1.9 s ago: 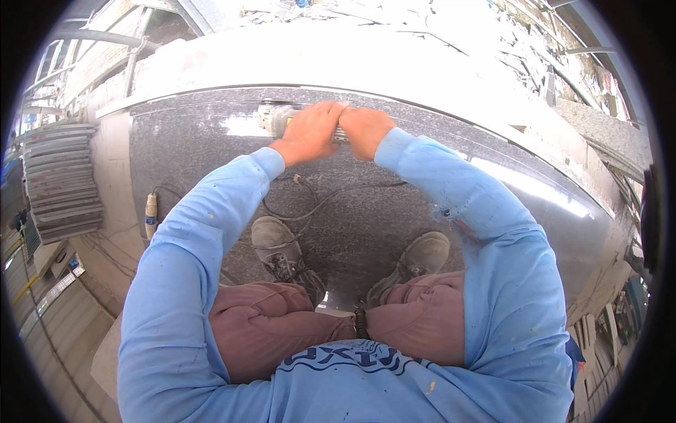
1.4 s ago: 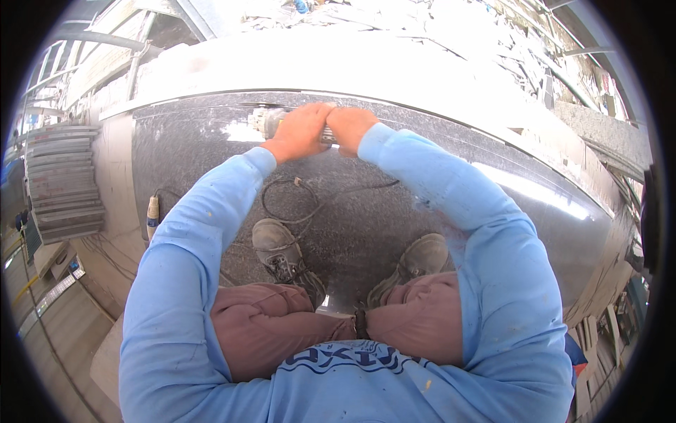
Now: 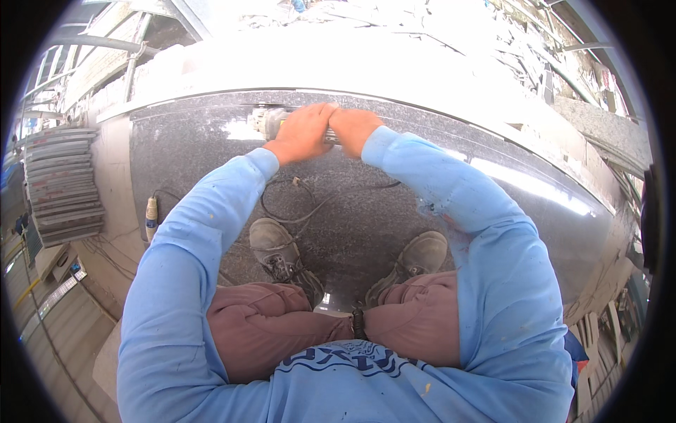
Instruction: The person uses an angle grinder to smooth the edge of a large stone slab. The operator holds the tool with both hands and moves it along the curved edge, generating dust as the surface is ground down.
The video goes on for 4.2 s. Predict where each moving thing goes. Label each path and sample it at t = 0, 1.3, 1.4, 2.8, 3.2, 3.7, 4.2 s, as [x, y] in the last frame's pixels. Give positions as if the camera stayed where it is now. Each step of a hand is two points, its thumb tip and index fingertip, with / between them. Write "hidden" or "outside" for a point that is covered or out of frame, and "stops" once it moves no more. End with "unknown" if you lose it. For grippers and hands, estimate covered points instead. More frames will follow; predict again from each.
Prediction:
left hand: [327, 143]/[335, 107] [333, 145]/[341, 107] [336, 144]/[343, 107] [329, 142]/[333, 116] [340, 146]/[345, 121] [335, 145]/[338, 120] [330, 142]/[333, 117]
right hand: [349, 141]/[340, 126] [356, 146]/[349, 131] [359, 146]/[352, 131] [347, 137]/[341, 120] [362, 143]/[356, 123] [359, 144]/[351, 121] [348, 137]/[343, 120]

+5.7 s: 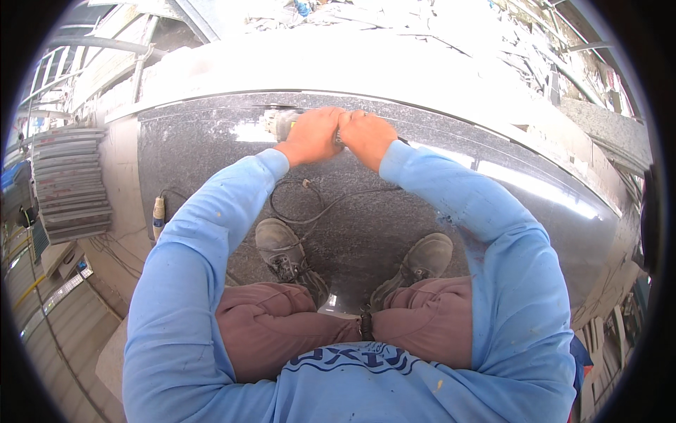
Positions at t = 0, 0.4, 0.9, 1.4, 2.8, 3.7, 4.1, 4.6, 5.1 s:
left hand: [341, 144]/[345, 119] [343, 144]/[348, 120] [339, 142]/[342, 120] [349, 147]/[354, 120] [341, 141]/[343, 120] [342, 141]/[344, 119] [354, 144]/[360, 122] [351, 144]/[353, 120] [358, 144]/[361, 121]
right hand: [358, 139]/[351, 122] [363, 139]/[357, 121] [356, 136]/[349, 120] [358, 138]/[355, 124] [357, 136]/[351, 120] [357, 136]/[350, 121] [375, 141]/[368, 123] [368, 140]/[362, 123] [377, 142]/[370, 124]

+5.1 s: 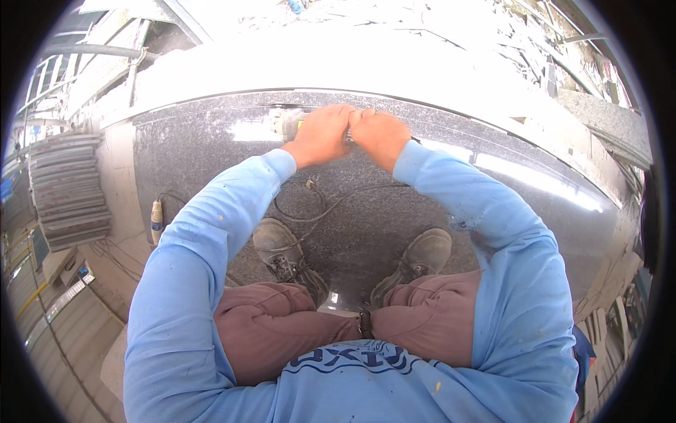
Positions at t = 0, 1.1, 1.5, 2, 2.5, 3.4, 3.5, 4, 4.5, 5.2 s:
corded angle grinder: [305, 125] [300, 125] [317, 126] [302, 124] [318, 128] [328, 126] [329, 125] [308, 123] [323, 125] [323, 127]
left hand: [352, 141]/[355, 118] [344, 140]/[345, 118] [360, 144]/[365, 121] [345, 141]/[347, 117] [358, 143]/[365, 120] [365, 146]/[370, 123] [365, 146]/[371, 123] [349, 142]/[353, 116] [364, 145]/[368, 121] [365, 148]/[367, 122]
right hand: [372, 138]/[364, 120] [361, 136]/[354, 119] [384, 141]/[377, 122] [363, 135]/[356, 118] [387, 140]/[382, 124] [394, 138]/[389, 126] [395, 138]/[390, 127] [373, 133]/[367, 117] [389, 139]/[384, 122] [390, 139]/[384, 122]

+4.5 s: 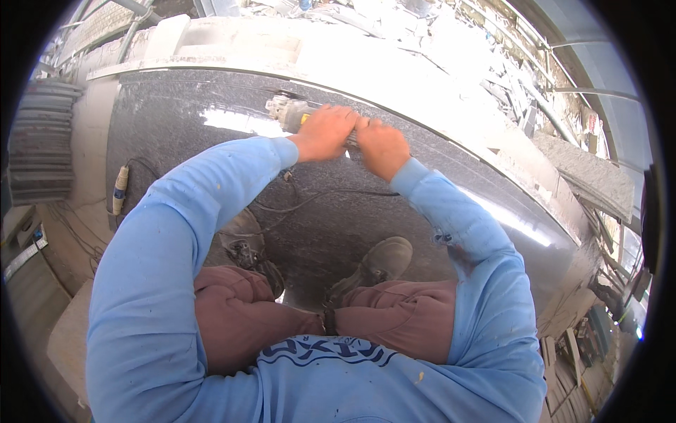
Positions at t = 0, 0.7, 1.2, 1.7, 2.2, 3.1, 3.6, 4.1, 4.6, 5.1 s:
corded angle grinder: [311, 119] [310, 121] [294, 115] [309, 120] [294, 115] [297, 115] [304, 117] [314, 122] [299, 116] [315, 123]
left hand: [345, 146]/[354, 124] [345, 149]/[353, 125] [329, 140]/[335, 117] [345, 148]/[353, 125] [329, 138]/[336, 117] [333, 139]/[341, 119] [340, 143]/[347, 123] [348, 147]/[355, 126] [334, 140]/[341, 119] [351, 151]/[358, 128]
right hand: [371, 144]/[368, 128] [372, 144]/[369, 128] [350, 137]/[347, 121] [372, 144]/[368, 127] [351, 133]/[347, 119] [354, 134]/[350, 120] [364, 141]/[362, 125] [375, 145]/[373, 127] [358, 136]/[353, 121] [380, 146]/[376, 131]

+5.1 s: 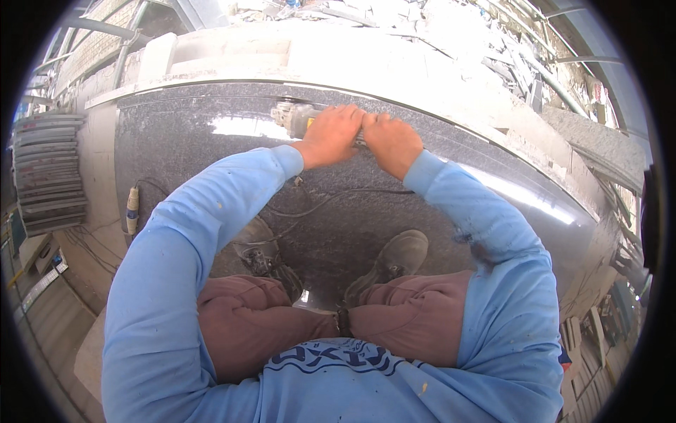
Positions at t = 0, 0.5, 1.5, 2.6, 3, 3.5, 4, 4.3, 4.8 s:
corded angle grinder: [315, 124] [300, 119] [300, 120] [302, 120] [320, 124] [306, 120] [321, 124] [315, 123] [315, 122]
left hand: [355, 147]/[359, 123] [339, 140]/[344, 117] [339, 141]/[345, 117] [340, 142]/[347, 118] [357, 149]/[366, 124] [344, 143]/[350, 118] [360, 149]/[368, 124] [353, 146]/[360, 122] [354, 145]/[362, 121]
right hand: [383, 139]/[378, 125] [363, 133]/[358, 118] [363, 135]/[358, 118] [361, 136]/[357, 120] [385, 145]/[381, 125] [368, 137]/[363, 120] [387, 145]/[383, 125] [381, 141]/[374, 123] [379, 140]/[375, 124]

